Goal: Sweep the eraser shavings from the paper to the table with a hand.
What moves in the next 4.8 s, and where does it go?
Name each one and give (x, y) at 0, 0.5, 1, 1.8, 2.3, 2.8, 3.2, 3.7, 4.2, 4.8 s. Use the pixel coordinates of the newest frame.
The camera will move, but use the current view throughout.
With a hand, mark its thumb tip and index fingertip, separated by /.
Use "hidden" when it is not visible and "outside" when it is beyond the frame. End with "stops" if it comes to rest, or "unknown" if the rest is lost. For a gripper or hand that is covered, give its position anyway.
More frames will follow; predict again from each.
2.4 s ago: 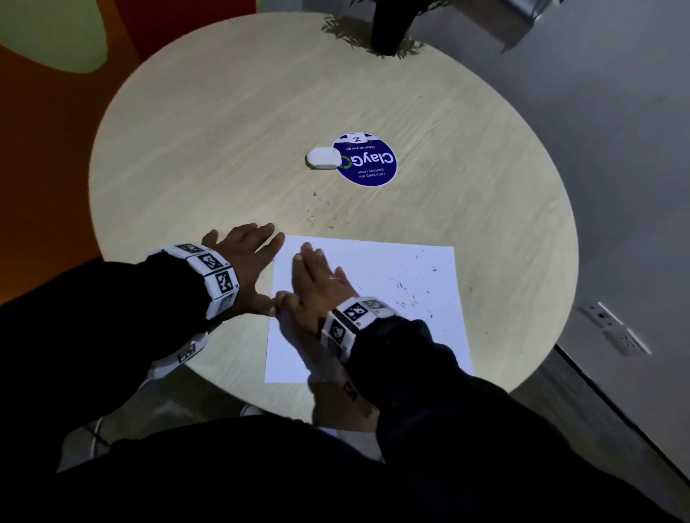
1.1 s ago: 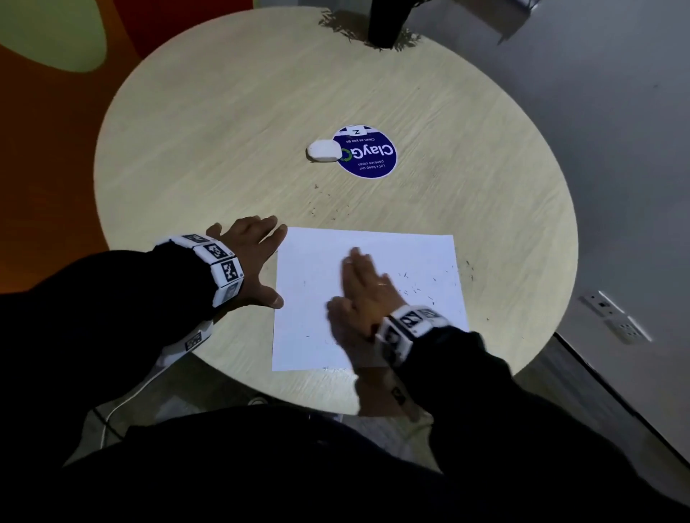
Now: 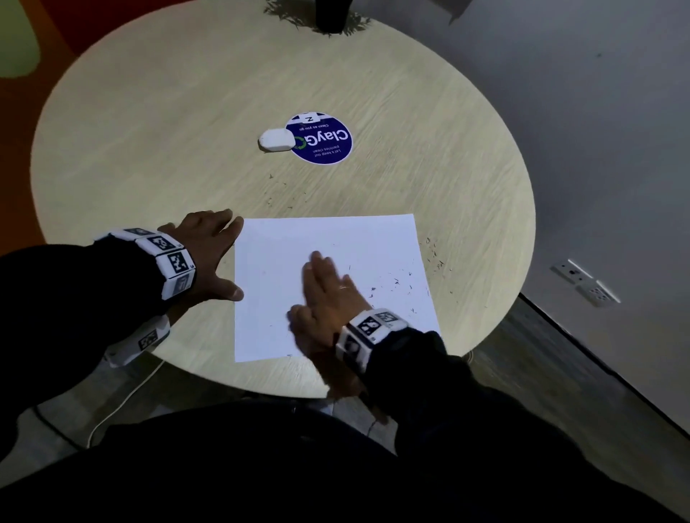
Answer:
dark eraser shavings: (395, 283) (435, 261) (412, 280) (406, 294) (430, 282) (430, 266) (441, 274) (445, 274) stops
left hand: (241, 293)/(237, 217) (240, 294)/(237, 216) (241, 294)/(238, 217) (266, 319)/(271, 245) stops
right hand: (296, 304)/(309, 267) (300, 284)/(312, 249) (320, 304)/(342, 258) (280, 347)/(292, 298) (318, 346)/(331, 295) (406, 317)/(425, 281) (356, 323)/(367, 284) (332, 298)/(346, 263) (324, 349)/(336, 296) (352, 351)/(363, 300)

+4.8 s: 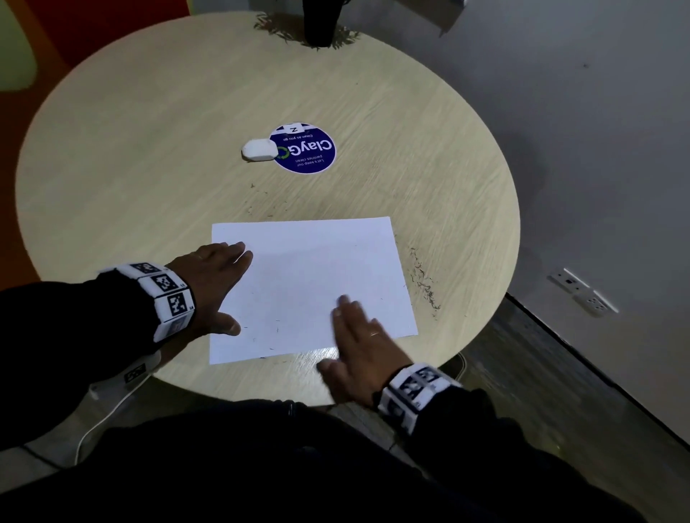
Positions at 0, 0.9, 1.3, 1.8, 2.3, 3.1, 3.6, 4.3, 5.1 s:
right hand: (325, 360)/(339, 308) (308, 280)/(327, 245) (341, 299)/(364, 267) (372, 334)/(386, 306) (369, 336)/(395, 297) (327, 303)/(352, 261) (306, 297)/(328, 254) (373, 342)/(399, 302) (291, 312)/(311, 274)

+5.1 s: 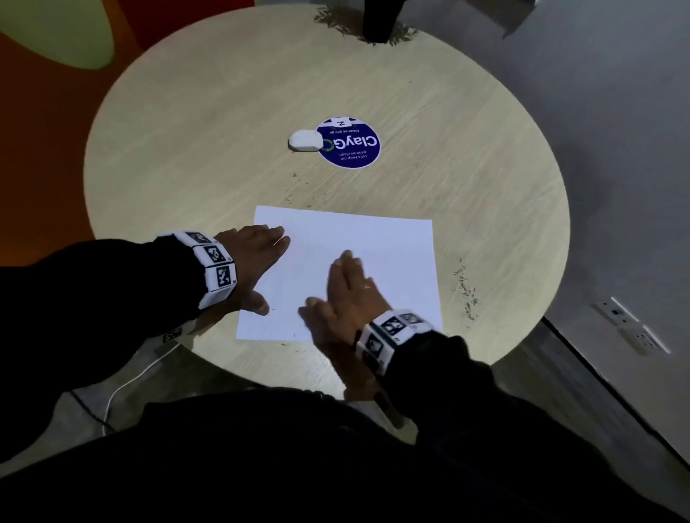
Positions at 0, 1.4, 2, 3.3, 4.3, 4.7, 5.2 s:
left hand: (267, 307)/(284, 234) (343, 341)/(341, 272) (357, 361)/(363, 292) (327, 307)/(321, 248) (308, 345)/(307, 277) (322, 372)/(335, 304) (297, 382)/(298, 322)
right hand: (318, 303)/(342, 268) (385, 322)/(385, 269) stops

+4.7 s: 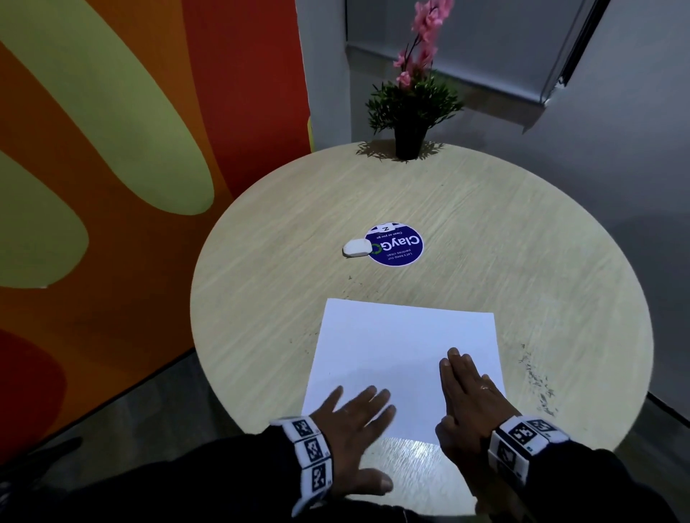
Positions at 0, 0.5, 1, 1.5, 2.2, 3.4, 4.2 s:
left hand: (390, 480)/(396, 402) (365, 490)/(362, 421) (354, 471)/(355, 412) (348, 478)/(355, 405) (333, 399)/(317, 338) (336, 319)/(342, 297) (331, 305)/(330, 311)
right hand: (450, 414)/(442, 357) (450, 414)/(442, 357) (452, 415)/(442, 357) (447, 415)/(441, 359) (447, 415)/(441, 358) (451, 412)/(444, 355) (339, 420)/(353, 361)

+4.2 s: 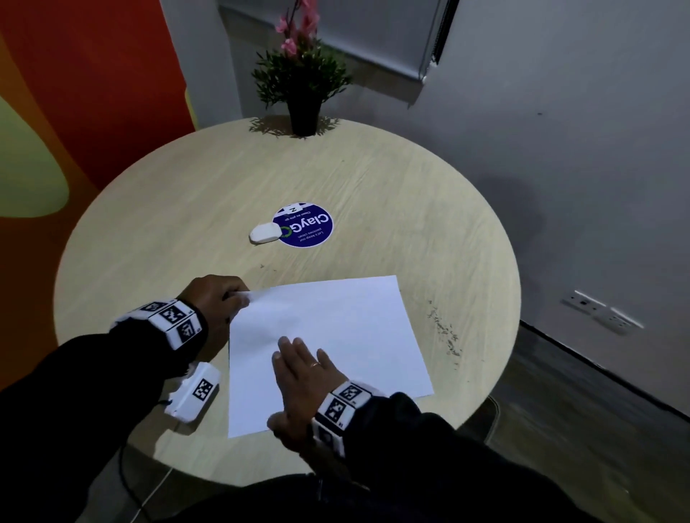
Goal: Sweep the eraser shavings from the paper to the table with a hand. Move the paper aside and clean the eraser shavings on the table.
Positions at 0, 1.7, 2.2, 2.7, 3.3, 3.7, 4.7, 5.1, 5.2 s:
white paper sheet: (323, 348) (335, 255) (351, 184) (350, 201) stops
left hand: (245, 299)/(245, 305) (206, 275)/(208, 250) (181, 373)/(146, 338) (224, 326)/(194, 286) (258, 316)/(252, 274) (245, 347)/(235, 299) (248, 360)/(201, 322) (276, 415)/(236, 357) (248, 400)/(193, 351)
right hand: (273, 415)/(278, 352) (414, 253)/(413, 256) (395, 213)/(386, 212) (393, 191)/(407, 185) (315, 319)/(289, 272) (306, 337)/(270, 295) (278, 348)/(242, 302) (317, 371)/(262, 341) (302, 362)/(250, 328)

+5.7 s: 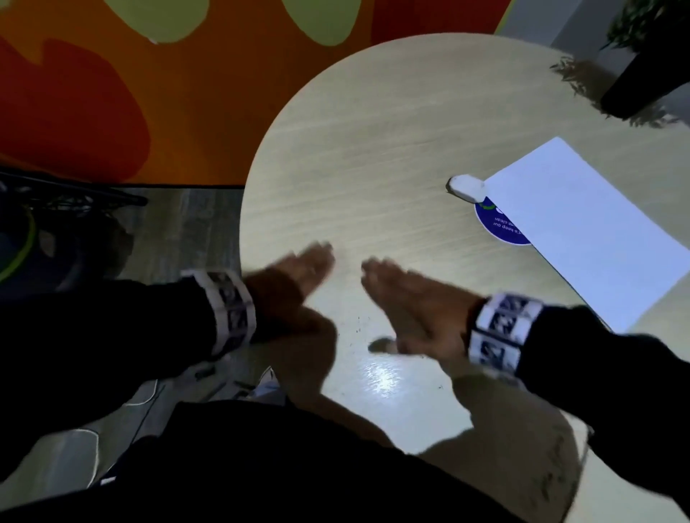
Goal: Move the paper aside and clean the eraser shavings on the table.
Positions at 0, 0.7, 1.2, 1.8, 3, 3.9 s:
dark eraser shavings: (550, 474) (550, 474) (550, 474) (550, 474) (543, 439) (488, 449)
left hand: (339, 318)/(324, 243) (331, 357)/(312, 283) (354, 371)/(354, 293) (390, 363)/(408, 288) (506, 366)/(554, 325) (480, 396)/(515, 352)
right hand: (378, 338)/(370, 266) (412, 328)/(409, 251) (427, 368)/(419, 282) (459, 402)/(454, 309) (558, 482)/(625, 438) (496, 516)/(578, 486)

